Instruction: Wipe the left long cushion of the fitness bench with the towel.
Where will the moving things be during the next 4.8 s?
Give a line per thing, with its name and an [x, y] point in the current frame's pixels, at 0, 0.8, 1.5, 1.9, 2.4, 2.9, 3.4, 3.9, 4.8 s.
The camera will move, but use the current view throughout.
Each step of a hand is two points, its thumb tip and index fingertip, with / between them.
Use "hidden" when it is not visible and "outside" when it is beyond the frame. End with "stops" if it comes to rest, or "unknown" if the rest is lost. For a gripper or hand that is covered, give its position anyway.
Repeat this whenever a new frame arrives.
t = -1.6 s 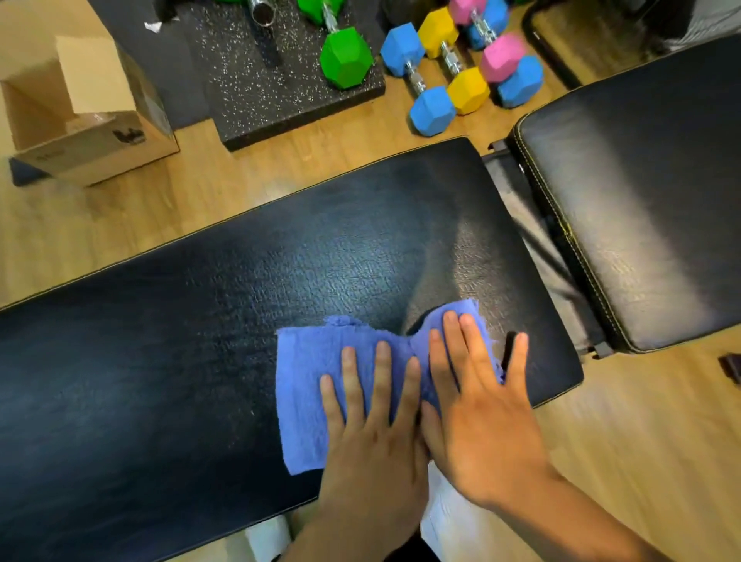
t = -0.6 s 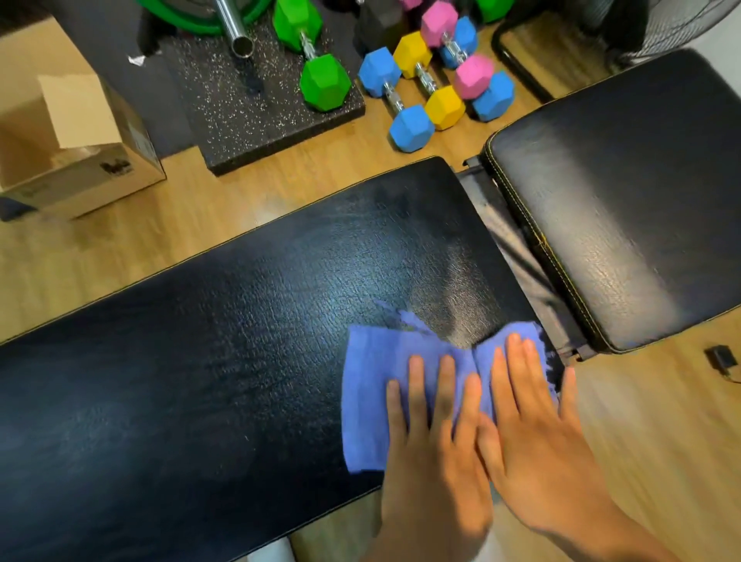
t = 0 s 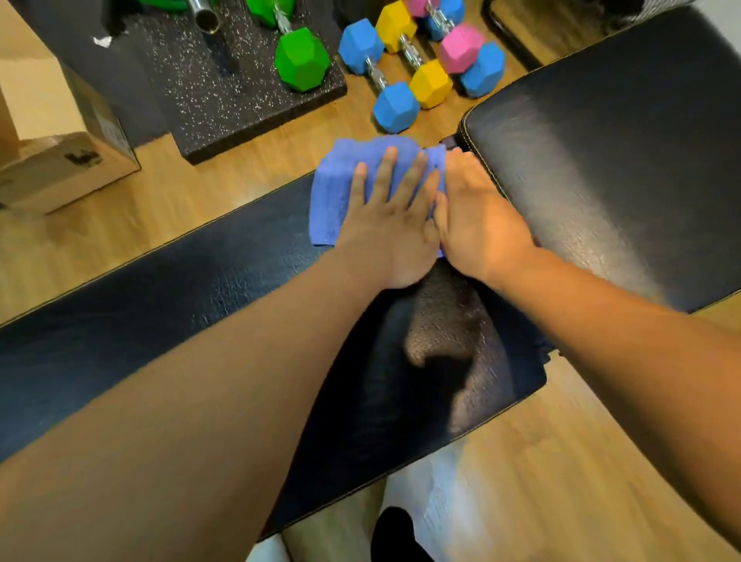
blue towel: [388, 193] [438, 288] [363, 428] [171, 498] outside outside outside outside outside
left hand: [432, 209]/[433, 163] [498, 330]/[492, 271] [377, 541]/[380, 448] outside/[170, 510] outside outside outside outside outside
right hand: [442, 192]/[454, 152] [503, 319]/[499, 283] [402, 463]/[416, 403] [189, 544]/[203, 454] outside outside outside outside outside

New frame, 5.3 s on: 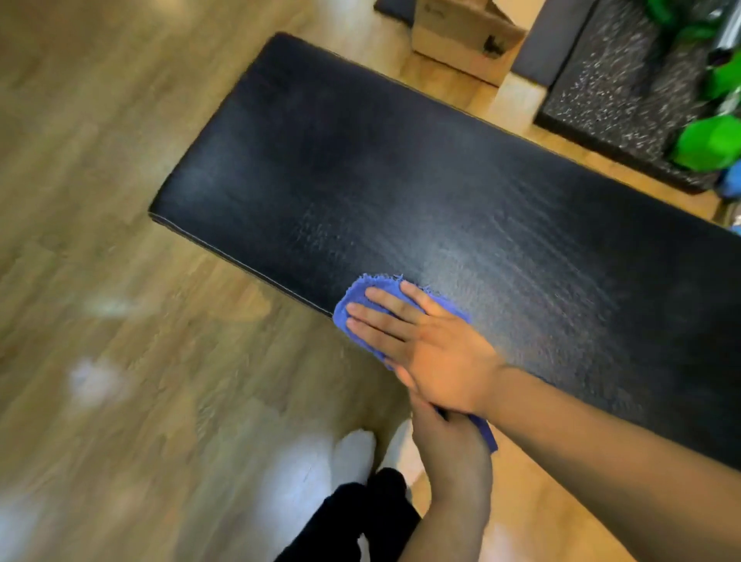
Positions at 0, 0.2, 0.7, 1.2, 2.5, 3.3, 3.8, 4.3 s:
blue towel: [408, 342] [468, 382] [693, 482] outside [437, 121] [351, 75] [524, 149] outside
left hand: [447, 396]/[426, 362] [497, 439]/[500, 412] outside/[682, 498] outside [443, 105]/[411, 108] [349, 52]/[330, 67] [526, 140]/[496, 152] outside
right hand: [392, 352]/[355, 318] [451, 382]/[417, 345] [715, 497]/[705, 436] outside [454, 110]/[466, 123] [364, 65]/[372, 72] [539, 156]/[540, 154] outside

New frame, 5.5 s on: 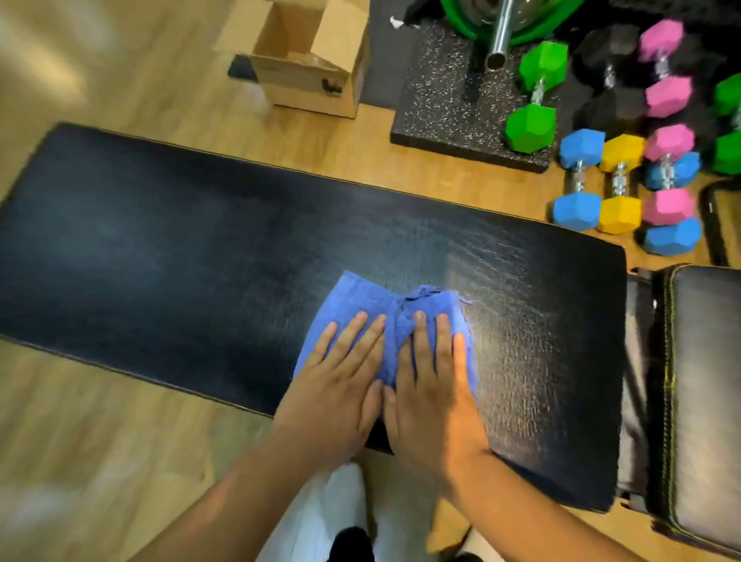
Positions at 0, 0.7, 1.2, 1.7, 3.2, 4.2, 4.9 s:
blue towel: [390, 342] [460, 262] [525, 361] [517, 368] [568, 410] [731, 392] outside
left hand: [376, 382]/[375, 336] [462, 287]/[444, 238] [522, 392]/[493, 348] [501, 409]/[498, 354] [568, 479]/[567, 408] outside/[699, 389] outside
right hand: [388, 381]/[415, 330] [477, 280]/[491, 232] [545, 392]/[557, 344] [530, 403]/[553, 360] [596, 466]/[604, 411] outside/[708, 346] outside

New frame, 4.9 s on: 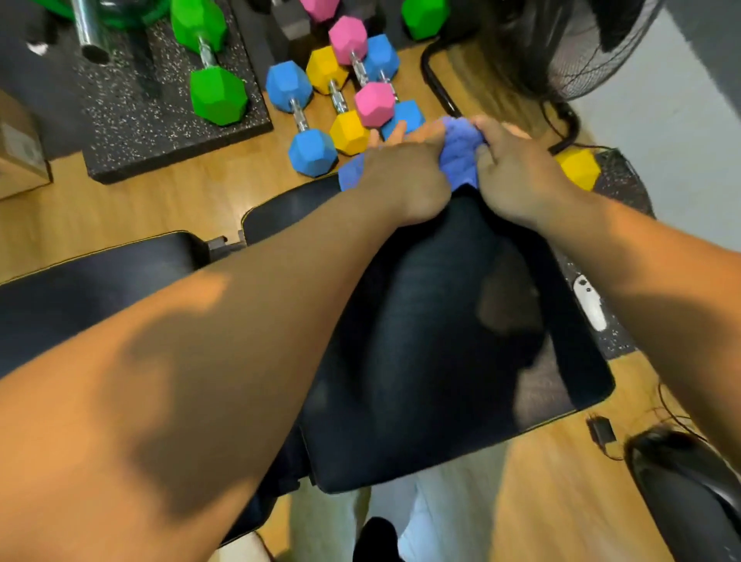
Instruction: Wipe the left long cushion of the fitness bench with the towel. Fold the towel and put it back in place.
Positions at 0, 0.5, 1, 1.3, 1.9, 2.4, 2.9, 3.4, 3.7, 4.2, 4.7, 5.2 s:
blue towel: [446, 156] [530, 298] [424, 403] [342, 440] [455, 332] [384, 362] [403, 372] [407, 366] [416, 362] [421, 385] [681, 415] [634, 368]
left hand: [435, 174]/[437, 130] [552, 371]/[578, 303] [401, 493]/[444, 426] [308, 537]/[350, 460] [443, 401]/[427, 313] [345, 338]/[326, 324] [315, 402]/[339, 354] [376, 362]/[353, 331] [389, 340]/[372, 340] [379, 430]/[386, 364] [634, 392]/[637, 382] [597, 345]/[598, 346]
right hand: [481, 144]/[475, 122] [596, 339]/[574, 337] [431, 440]/[452, 416] [350, 488]/[374, 444] [518, 340]/[548, 284] [404, 377]/[420, 384] [458, 383]/[461, 357] [441, 343]/[456, 320] [464, 329]/[478, 337] [477, 407]/[466, 375] [722, 411]/[740, 405] [666, 384]/[685, 380]

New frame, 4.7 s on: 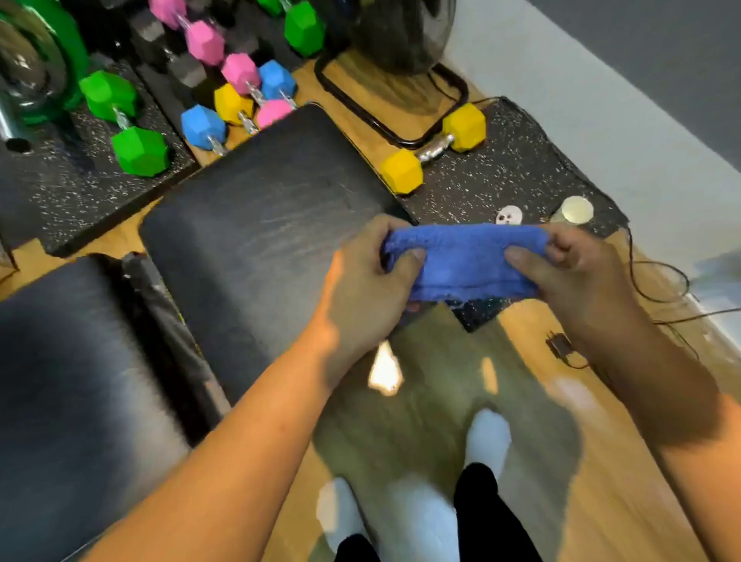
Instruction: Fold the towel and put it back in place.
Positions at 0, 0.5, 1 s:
blue towel: [467, 262] [530, 269] [489, 294]
left hand: [418, 253]/[418, 244] [494, 260]/[496, 260] [466, 285]/[460, 286]
right hand: [508, 253]/[511, 241] [560, 274]/[570, 265] [514, 296]/[517, 293]

